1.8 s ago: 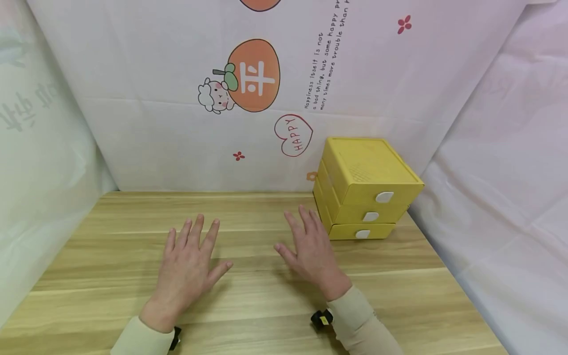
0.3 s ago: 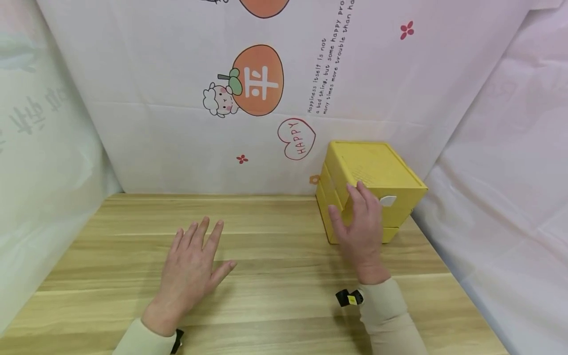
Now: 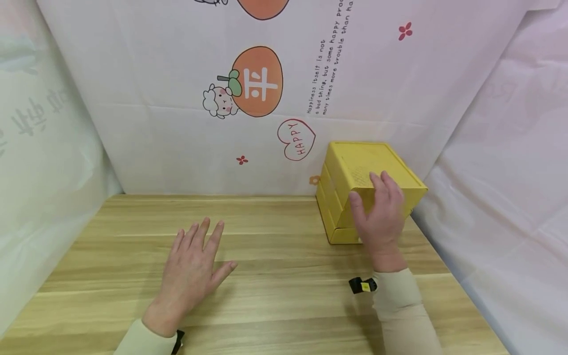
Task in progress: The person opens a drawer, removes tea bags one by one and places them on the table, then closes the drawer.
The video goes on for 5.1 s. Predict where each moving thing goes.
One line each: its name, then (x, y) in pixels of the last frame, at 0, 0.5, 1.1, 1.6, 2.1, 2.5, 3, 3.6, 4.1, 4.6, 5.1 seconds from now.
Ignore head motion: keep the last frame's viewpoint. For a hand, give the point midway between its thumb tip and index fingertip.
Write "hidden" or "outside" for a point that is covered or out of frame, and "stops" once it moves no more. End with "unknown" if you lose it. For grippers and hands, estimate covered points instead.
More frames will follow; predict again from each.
yellow three-drawer cabinet: (368, 188) (368, 188) (368, 188) (368, 188) (369, 190) (368, 191) (362, 191) (351, 192) (342, 194) (335, 194) (326, 196)
yellow drawer with white handle: (367, 201) (367, 201) (367, 201) (367, 201) (395, 202) (394, 203) (386, 203) (372, 204) (360, 206) (350, 206) (340, 210)
right hand: (369, 184) (402, 169) (420, 163) (430, 166) (421, 172) (416, 173) (409, 175) (398, 175) (386, 175) (379, 176) (369, 177)

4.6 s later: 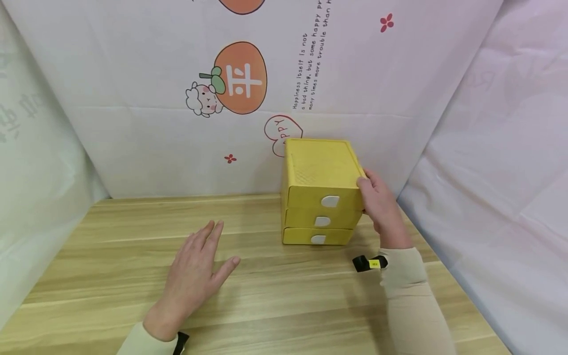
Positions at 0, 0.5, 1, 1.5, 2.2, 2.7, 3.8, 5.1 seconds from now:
yellow three-drawer cabinet: (321, 189) (312, 191) (304, 193) (297, 195) (285, 197) (276, 199) (262, 201) (259, 200)
yellow drawer with white handle: (327, 199) (317, 202) (308, 204) (301, 206) (290, 209) (282, 211) (266, 212) (262, 211)
left hand: (235, 240) (237, 239) (242, 233) (245, 206) (245, 180) (243, 179) (228, 180) (225, 177)
right hand: (366, 170) (356, 171) (346, 172) (340, 173) (329, 174) (321, 175) (306, 175) (306, 175)

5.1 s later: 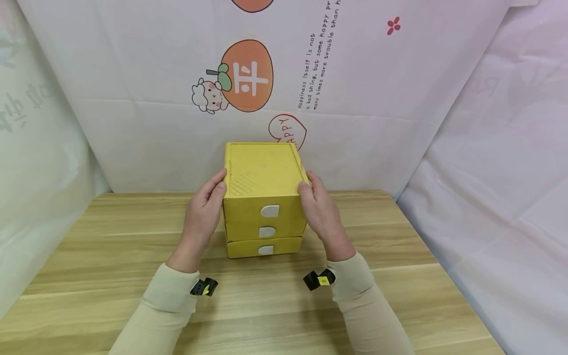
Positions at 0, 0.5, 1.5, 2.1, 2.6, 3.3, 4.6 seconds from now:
right hand: (310, 174) (310, 174) (282, 194) (268, 213) (272, 211) (275, 215) (278, 233)

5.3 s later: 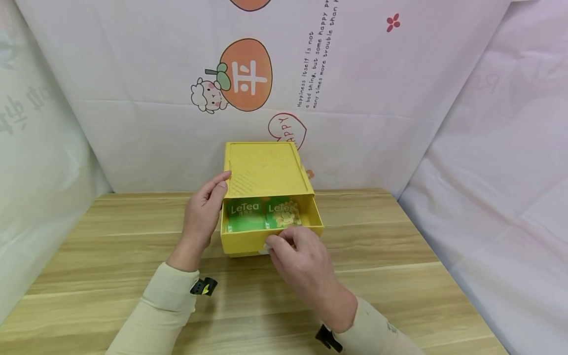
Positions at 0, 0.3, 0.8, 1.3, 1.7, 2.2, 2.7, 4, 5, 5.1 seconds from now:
yellow drawer with white handle: (270, 224) (271, 226) (272, 229) (272, 233) (273, 236) (273, 238) (273, 240) stops
right hand: (278, 242) (277, 247) (279, 255) (283, 274) (281, 279) (281, 280) (282, 285) (282, 283) (283, 295) (283, 295)

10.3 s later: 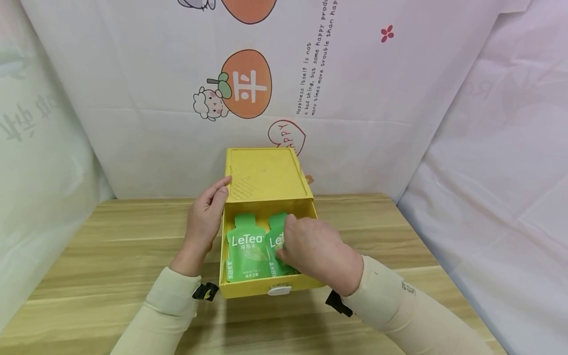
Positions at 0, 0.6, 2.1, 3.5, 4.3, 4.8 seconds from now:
green tea bag with yellow flowers: (281, 244) (284, 242) (298, 193) (337, 178) (320, 199) (320, 213)
right hand: (293, 246) (296, 243) (311, 193) (354, 174) (335, 200) (329, 217)

